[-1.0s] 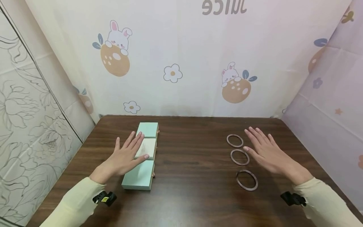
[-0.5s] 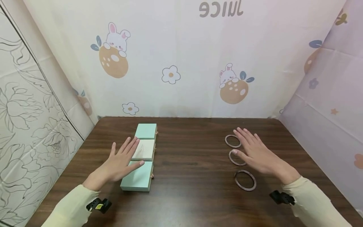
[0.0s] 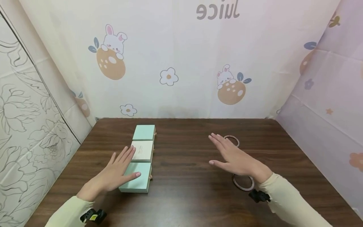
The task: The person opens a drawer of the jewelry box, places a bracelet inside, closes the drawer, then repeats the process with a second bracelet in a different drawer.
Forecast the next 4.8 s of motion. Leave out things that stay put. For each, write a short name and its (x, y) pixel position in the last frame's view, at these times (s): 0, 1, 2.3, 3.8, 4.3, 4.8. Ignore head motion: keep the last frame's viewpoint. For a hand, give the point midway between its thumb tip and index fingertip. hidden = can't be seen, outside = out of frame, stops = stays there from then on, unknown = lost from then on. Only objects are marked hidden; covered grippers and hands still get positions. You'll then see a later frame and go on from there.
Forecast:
mint green jewelry box with sliding drawer: (137, 178) (137, 178) (136, 176) (145, 175) (156, 173) (164, 170)
left hand: (143, 161) (137, 176) (136, 176) (144, 176) (155, 174) (163, 171)
right hand: (215, 150) (172, 174) (149, 181) (158, 180) (169, 178) (178, 177)

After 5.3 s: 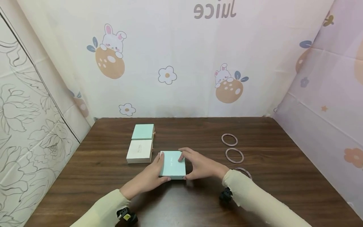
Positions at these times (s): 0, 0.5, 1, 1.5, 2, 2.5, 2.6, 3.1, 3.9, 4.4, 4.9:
mint green jewelry box with sliding drawer: (173, 165) (181, 162) (185, 160) stops
left hand: (172, 166) (180, 162) (184, 161) (186, 161) stops
right hand: (187, 171) (194, 168) (198, 166) (200, 165) (201, 154) (205, 161) (204, 161) (204, 161) (207, 162) stops

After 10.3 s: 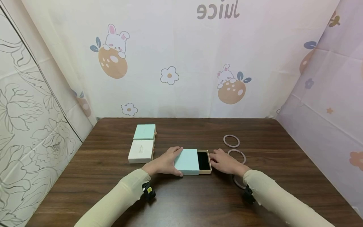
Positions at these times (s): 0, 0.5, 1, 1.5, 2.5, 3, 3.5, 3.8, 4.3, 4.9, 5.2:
right hand: (217, 164) (217, 164) (217, 163) (218, 163) (219, 163) (219, 163) (220, 163) (220, 162) (221, 163) (223, 163) (226, 163)

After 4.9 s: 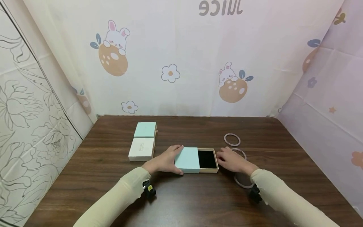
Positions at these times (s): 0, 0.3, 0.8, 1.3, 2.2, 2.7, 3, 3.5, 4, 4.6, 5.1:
pale pink bangle bracelet: (244, 178) (244, 178) (244, 178) (244, 178) (244, 178) (242, 178) (242, 178) (242, 176) (235, 169) (225, 163) (217, 160)
right hand: (224, 162) (227, 162) (236, 161) (250, 165) (257, 176) (255, 176) (255, 176) (252, 174) (245, 167) (236, 161) (230, 158)

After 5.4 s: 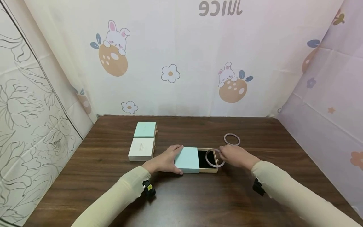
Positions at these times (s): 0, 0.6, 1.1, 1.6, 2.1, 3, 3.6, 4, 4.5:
pale pink bangle bracelet: (214, 158) (211, 158) (209, 159) (208, 159) stops
right hand: (228, 155) (224, 156) (223, 156) (221, 157) (219, 157) (218, 157) (219, 156) (217, 157) (225, 156)

